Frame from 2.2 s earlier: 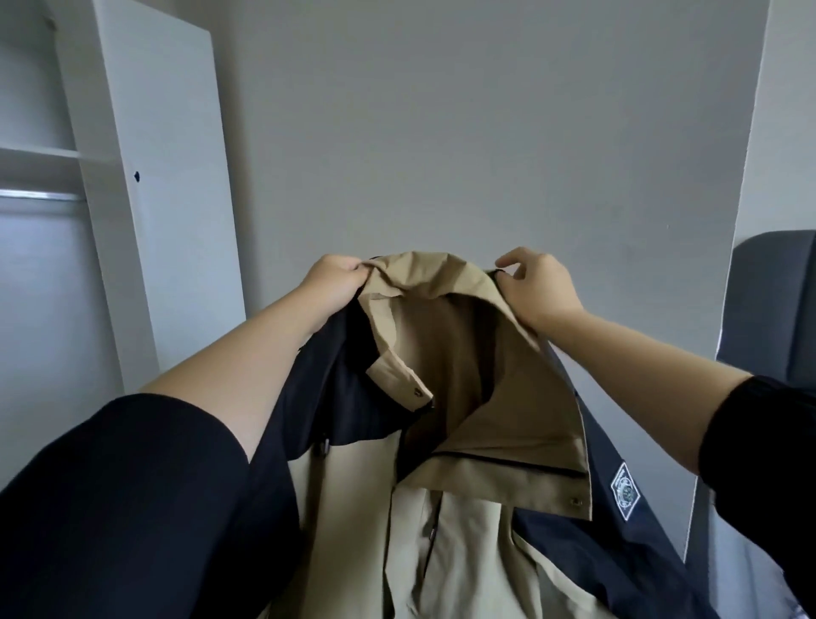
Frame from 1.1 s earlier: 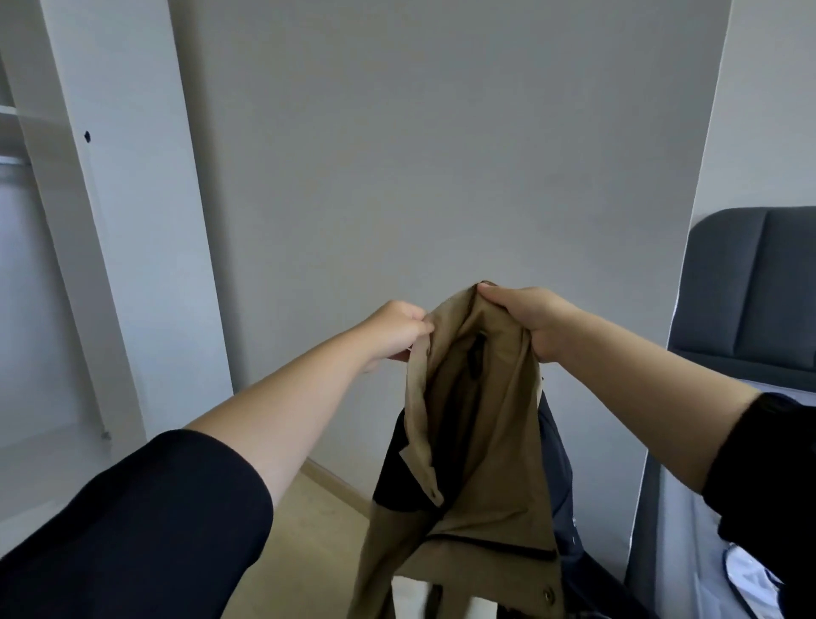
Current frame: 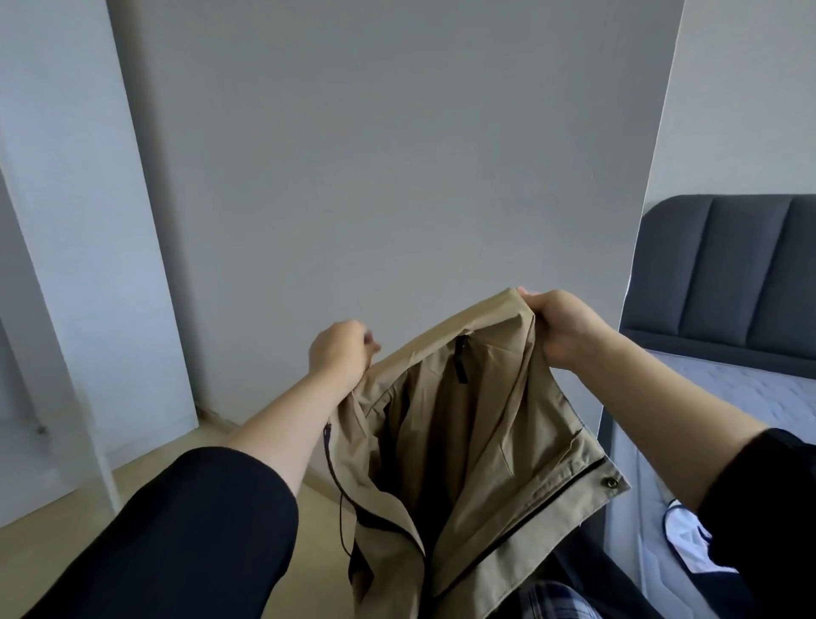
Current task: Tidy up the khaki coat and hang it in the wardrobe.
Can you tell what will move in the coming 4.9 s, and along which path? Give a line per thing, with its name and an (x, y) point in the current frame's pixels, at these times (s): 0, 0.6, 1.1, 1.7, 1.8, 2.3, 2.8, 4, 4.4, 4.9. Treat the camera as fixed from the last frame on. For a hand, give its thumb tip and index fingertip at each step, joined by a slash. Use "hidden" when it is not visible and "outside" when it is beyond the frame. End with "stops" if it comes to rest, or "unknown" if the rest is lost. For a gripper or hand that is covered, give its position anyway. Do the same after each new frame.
khaki and black coat: (453, 498) (450, 511) (433, 484) (420, 485) (416, 474) (377, 388) (303, 416) (386, 402) (374, 422) (384, 405)
left hand: (371, 340)/(366, 349) (440, 328)/(434, 342) (436, 323)/(425, 342) (381, 332)/(383, 329) (347, 319)/(362, 316) (245, 292)/(260, 300) (299, 286)/(286, 260) (309, 243)/(303, 231) (291, 282)/(302, 279) (287, 258)/(298, 256)
right hand: (510, 296)/(503, 302) (502, 339)/(502, 353) (504, 351)/(506, 361) (478, 320)/(474, 314) (469, 296)/(458, 286) (358, 145)/(334, 129) (342, 195)/(321, 190) (436, 212)/(439, 222) (466, 282)/(457, 275) (477, 258)/(473, 256)

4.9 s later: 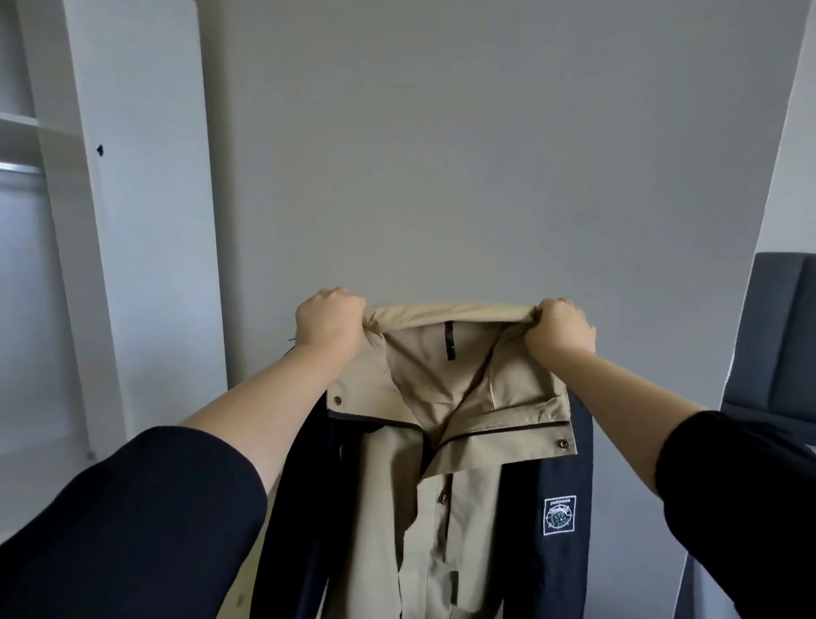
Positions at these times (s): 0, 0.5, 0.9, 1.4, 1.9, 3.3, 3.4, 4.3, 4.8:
khaki and black coat: (433, 491) (499, 416) (673, 257) outside outside outside outside outside outside
left hand: (340, 319)/(351, 316) (388, 197)/(382, 200) outside outside outside outside/(555, 605) outside outside outside
right hand: (543, 328)/(539, 324) (656, 183)/(653, 174) outside unknown

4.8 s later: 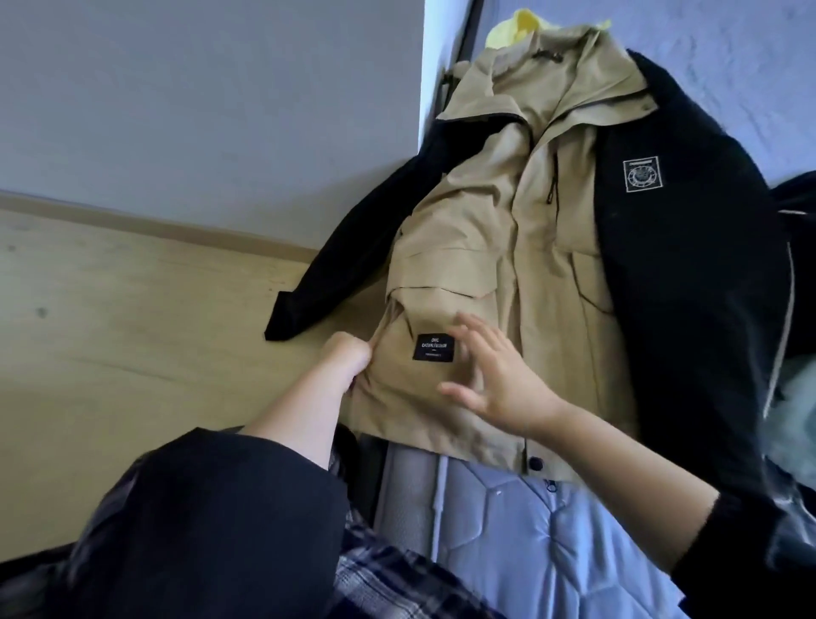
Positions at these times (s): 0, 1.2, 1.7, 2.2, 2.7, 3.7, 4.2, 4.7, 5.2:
khaki and black coat: (542, 249) (539, 247) (531, 250) (518, 250) (507, 260) (533, 269) (546, 269) stops
left hand: (371, 349)/(364, 352) (344, 393)/(345, 393) (367, 374)/(370, 380) (355, 356)/(356, 362) (364, 392)/(369, 415) (559, 352)/(568, 307) (546, 380)/(554, 339) (549, 388)/(559, 342) (597, 460)/(613, 399)
right hand: (434, 386)/(445, 323) (487, 376)/(473, 358) (415, 426)/(435, 433) (395, 298)/(376, 288) (451, 213)/(438, 213) (616, 395)/(648, 356) (796, 299)/(777, 290) (662, 386)/(653, 335) (688, 450)/(666, 437)

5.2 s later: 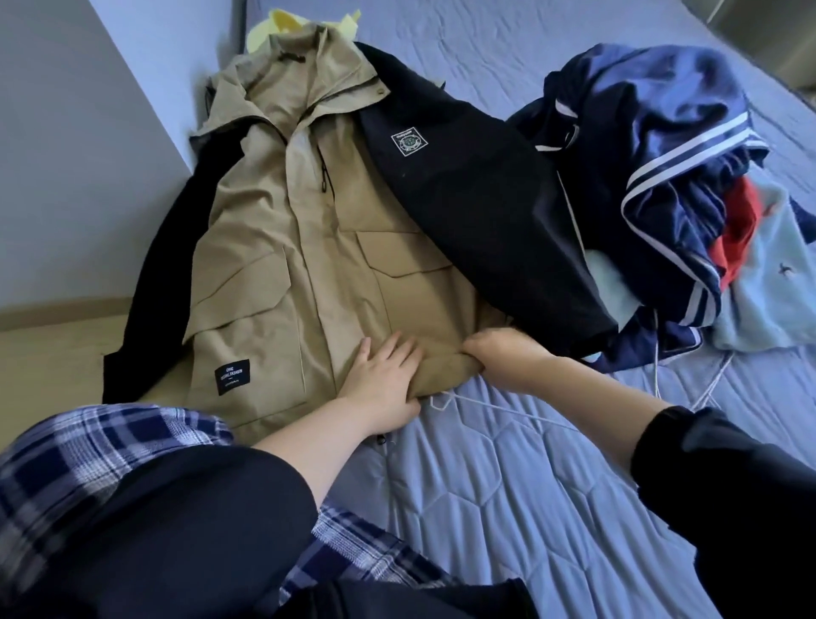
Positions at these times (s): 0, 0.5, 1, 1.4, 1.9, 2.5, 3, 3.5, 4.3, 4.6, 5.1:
white wire hanger: (535, 408) (566, 420) (579, 326) (463, 297) (322, 253) (323, 232) (349, 165) (377, 194) stops
left hand: (418, 396)/(420, 340) (416, 394)/(419, 355) (393, 336)/(419, 363) (351, 297)/(359, 279) (328, 293)/(336, 313) (310, 257)/(330, 268) (281, 268)/(291, 249) (253, 221)/(261, 198) (250, 157)/(254, 168) (268, 137)/(237, 158) (240, 159)/(238, 176)
right hand: (482, 360)/(469, 355) (464, 406)/(458, 396) (444, 320)/(436, 331) (355, 232)/(343, 244) (265, 202)/(270, 173) (377, 246)/(350, 208) (371, 212)/(397, 184) (384, 235)/(416, 211) stops

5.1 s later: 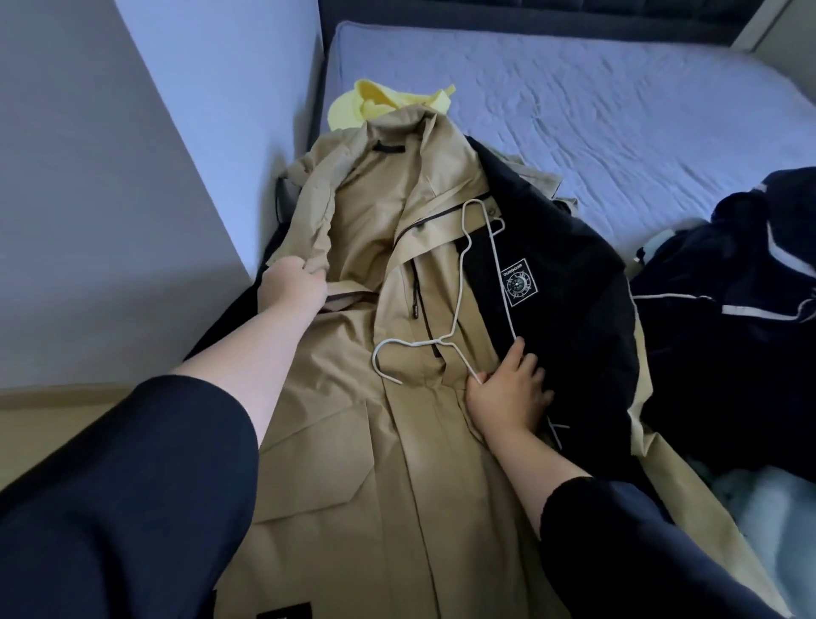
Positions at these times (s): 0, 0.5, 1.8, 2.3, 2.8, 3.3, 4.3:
khaki and black coat: (408, 376) (422, 429) hidden hidden hidden outside outside
white wire hanger: (481, 325) (415, 244) (310, 311) hidden (23, 399) outside (9, 376)
left hand: (312, 266)/(307, 286) (277, 279)/(260, 300) unknown
right hand: (481, 376)/(520, 344) (490, 336)/(456, 286) (426, 405)/(388, 404) (338, 575)/outside (338, 509)/(182, 458) (358, 302)/(388, 382) (290, 245)/(178, 207)

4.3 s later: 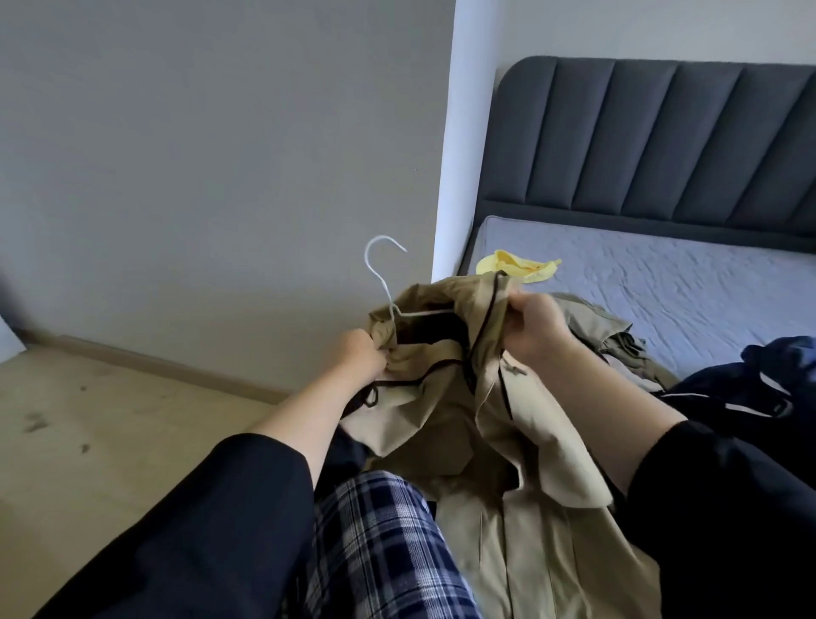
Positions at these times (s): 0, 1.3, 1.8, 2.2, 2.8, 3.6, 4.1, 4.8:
khaki and black coat: (485, 434) (129, 175) (108, 261) (119, 255) (148, 279) (156, 307) (130, 346) (216, 328)
white wire hanger: (402, 325) outside (69, 88) (19, 32) (103, 66) (99, 58) (88, 156) (158, 213)
left hand: (386, 350)/(377, 355) outside (1, 91)/(18, 105) outside (54, 66)/(42, 81) (46, 57)/(48, 79) (31, 155)/(11, 163) (104, 215)/(89, 224)
right hand: (505, 297)/(484, 285) outside outside (254, 54)/(261, 10) (146, 13)/(148, 42) (289, 209)/(345, 230) (307, 191)/(303, 187) (221, 87)/(215, 93)

